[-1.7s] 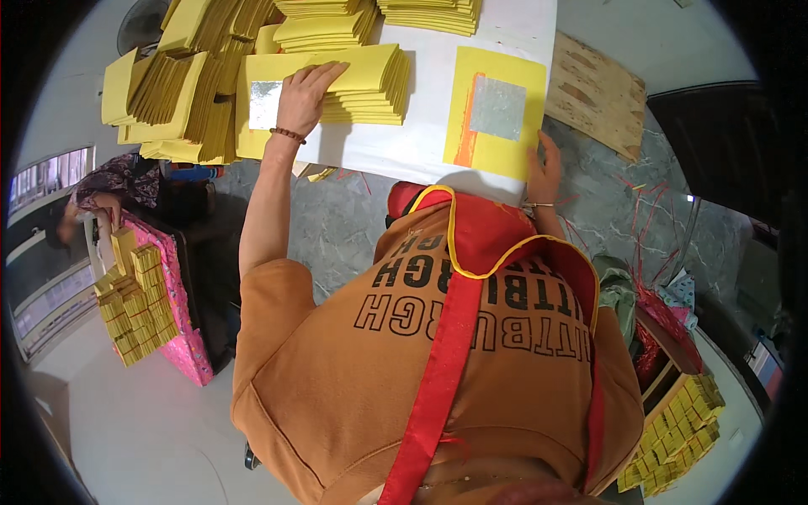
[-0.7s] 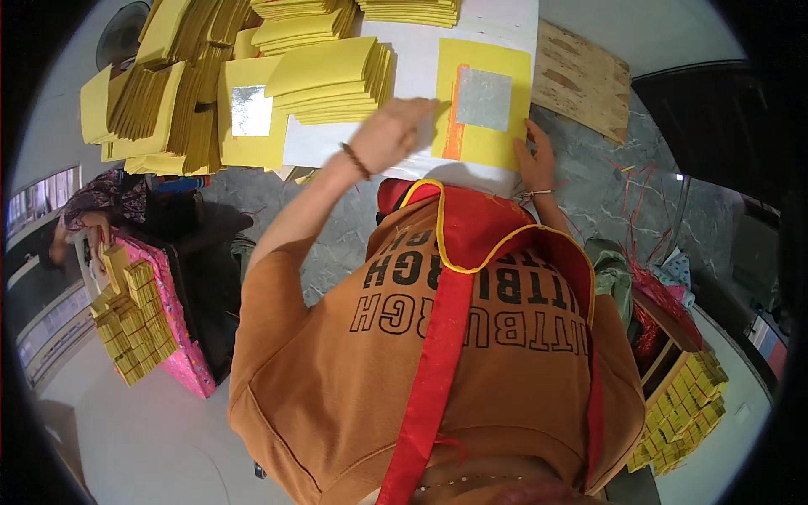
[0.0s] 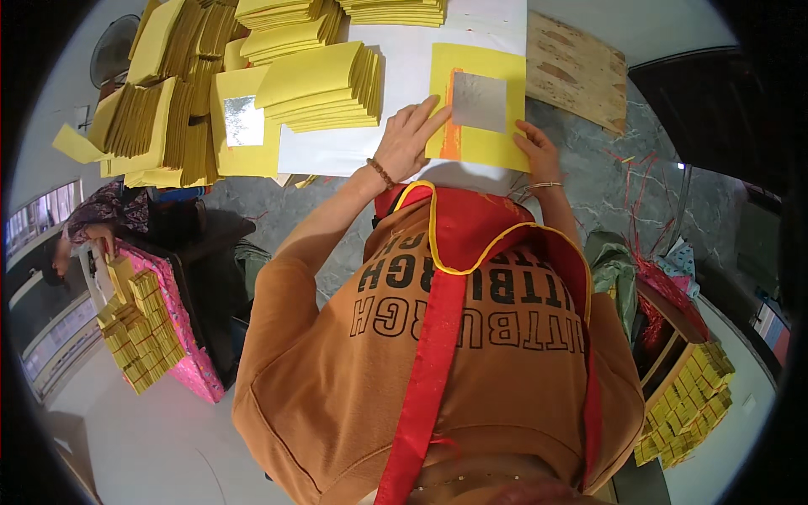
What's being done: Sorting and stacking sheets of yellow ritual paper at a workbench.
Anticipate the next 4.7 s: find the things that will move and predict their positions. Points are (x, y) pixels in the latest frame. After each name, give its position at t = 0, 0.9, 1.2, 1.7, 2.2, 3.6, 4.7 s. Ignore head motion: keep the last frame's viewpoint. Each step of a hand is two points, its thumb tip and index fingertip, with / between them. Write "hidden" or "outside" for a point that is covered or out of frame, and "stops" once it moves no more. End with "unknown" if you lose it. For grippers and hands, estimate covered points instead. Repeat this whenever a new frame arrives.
yellow paper with silver foil and orange stripe: (477, 106) (471, 106) (468, 103) (466, 101) (466, 102) (342, 49) (324, 72)
left hand: (422, 142)/(448, 113) (436, 130)/(431, 129) (431, 107)/(421, 113) (431, 104)/(419, 91) (468, 150)/(474, 113) (301, 75)/(328, 45) (300, 104)/(314, 78)
right hand: (516, 134)/(514, 122) (503, 127)/(504, 120) (499, 120)/(508, 104) (494, 118)/(504, 100) (485, 123)/(497, 102) (584, 320)/(538, 229) unknown

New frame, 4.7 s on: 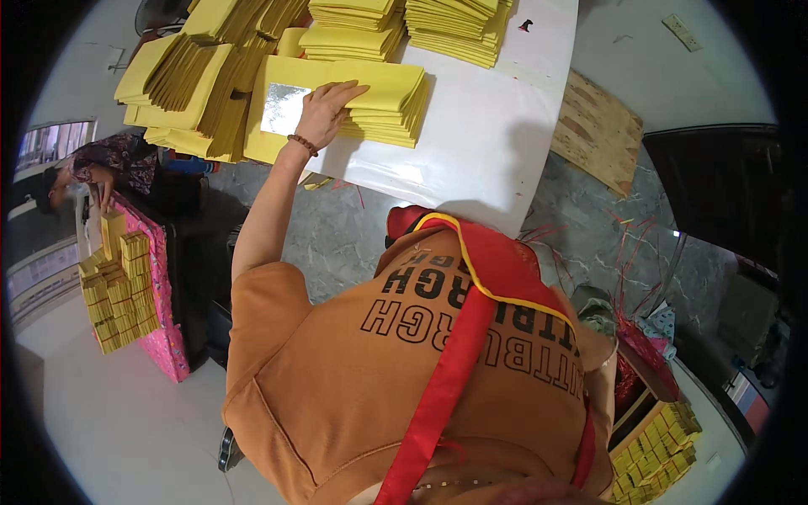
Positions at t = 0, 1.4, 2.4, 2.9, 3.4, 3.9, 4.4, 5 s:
stack of folded yellow papers: (376, 111) (376, 111) (402, 110) (403, 115) (404, 116) (433, 120) (448, 119) (485, 106)
left hand: (344, 110)/(364, 88) (338, 98)/(313, 86) (377, 111)/(348, 107) (378, 115)/(375, 114) (376, 117)/(366, 120) (404, 127)/(366, 92) (421, 149)/(400, 80) (410, 78)/(430, 78)

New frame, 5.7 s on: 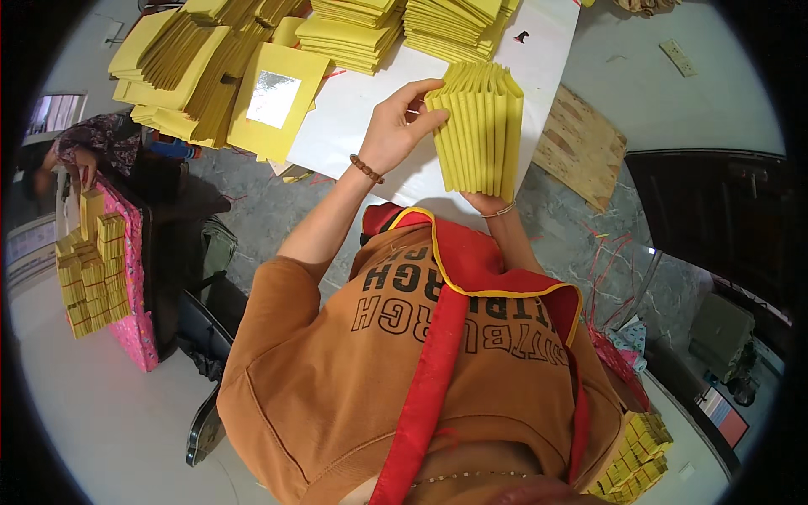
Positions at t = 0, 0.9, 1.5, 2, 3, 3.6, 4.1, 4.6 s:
stack of folded yellow papers: (478, 131) (463, 136) (487, 127) (466, 143) outside outside outside outside
left hand: (444, 115)/(442, 87) (439, 106)/(419, 88) (434, 130)/(426, 81) (422, 158)/(435, 120) outside outside outside outside
right hand: (500, 141)/(471, 128) (488, 144)/(458, 134) (512, 149)/(518, 131) (476, 170)/(507, 140) (569, 20)/(546, 15) outside outside outside

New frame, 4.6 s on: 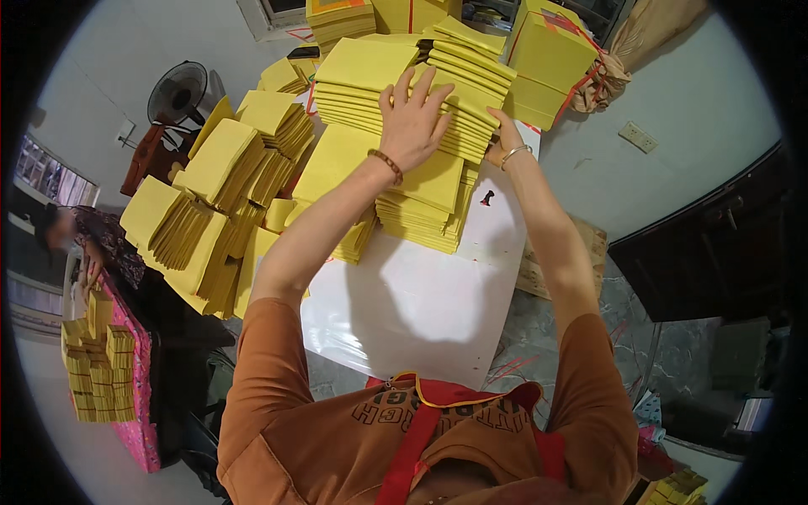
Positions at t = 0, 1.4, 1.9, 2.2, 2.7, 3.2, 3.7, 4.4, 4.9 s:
stack of folded yellow papers: (460, 116) (440, 126) stops
yellow sheet with silver foil square: (252, 271) (252, 271) (252, 271) (272, 279) (286, 299) (395, 326) (410, 319) (449, 316) hidden
curled yellow sheet with silver foil square: hidden hidden hidden hidden hidden (278, 255) (284, 248) (332, 364) (439, 316)
left hand: (448, 115)/(449, 88) (419, 325)/(427, 313) (342, 315)/(340, 300) (257, 313)/(238, 315) (280, 328)/(276, 318) (316, 321)/(314, 314) (271, 266)/(263, 272) (319, 382)/(321, 349) (403, 348)/(401, 321)
right hand: (490, 104)/(476, 112) (507, 282)/(503, 278) (484, 303)/(485, 295) (487, 303)/(487, 294) (476, 301)/(475, 293) (425, 327)/(420, 313) (442, 322)/(437, 310) (476, 324)/(472, 312) (464, 318)/(455, 313)

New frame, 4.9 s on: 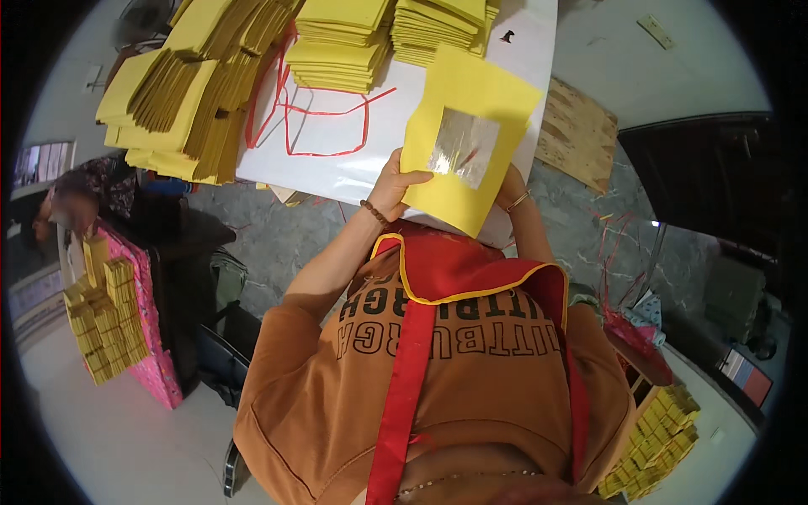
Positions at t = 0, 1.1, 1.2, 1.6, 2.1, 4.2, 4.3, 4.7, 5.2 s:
curled yellow sheet with silver foil square: (465, 146) (461, 188) (455, 192) (452, 164) (463, 145) (446, 185) (446, 184) (445, 186) (465, 142)
left hand: (430, 175)/(424, 148) (419, 193)/(423, 165) (419, 185)/(420, 157) (420, 182)/(417, 154) (423, 161)/(424, 126) (402, 158)/(407, 145) (403, 159)/(407, 146) (403, 174)/(409, 168) (419, 145)/(424, 134)
right hand: (489, 156)/(477, 152) (481, 199)/(478, 162) (476, 190)/(474, 153) (480, 170)/(480, 149) (499, 150)/(492, 138) (509, 137)/(499, 127) (509, 136)/(497, 126) (503, 137)/(489, 129) (548, 143)/(515, 128)

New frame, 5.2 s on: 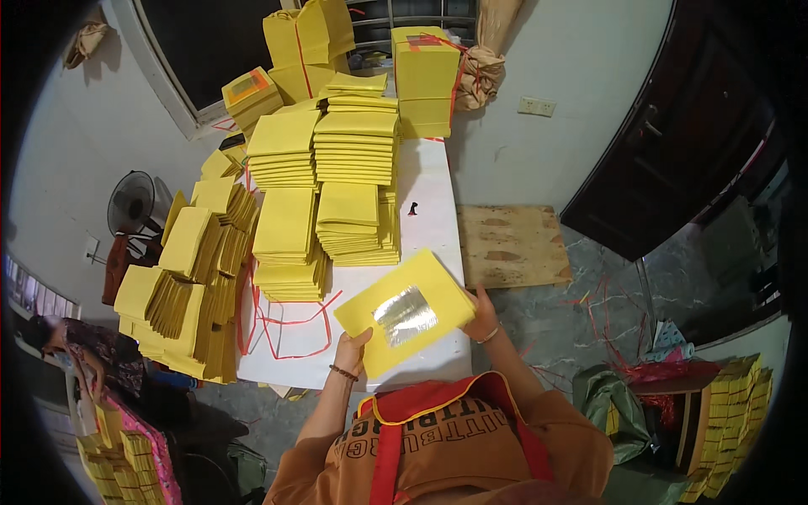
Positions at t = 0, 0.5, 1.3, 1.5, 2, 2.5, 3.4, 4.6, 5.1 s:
curled yellow sheet with silver foil square: (405, 316) (454, 280) (415, 18) (406, 26) (418, 36) (420, 37) (404, 40) stops
left hand: (371, 330)/(374, 320) (424, 307)/(422, 297) (401, 35)/(400, 36) (394, 38)/(393, 36) (398, 36)/(400, 40) (386, 41)/(389, 42) (361, 337)/(369, 329) (320, 298)/(326, 288) (321, 212)/(327, 205)
right hand: (474, 283)/(443, 285) (455, 316)/(450, 305) (422, 304)/(426, 282) (419, 307)/(424, 285) (419, 309)/(425, 286) (419, 309)/(425, 287) (430, 297)/(434, 275) (429, 309)/(427, 301) (433, 303)/(431, 296)

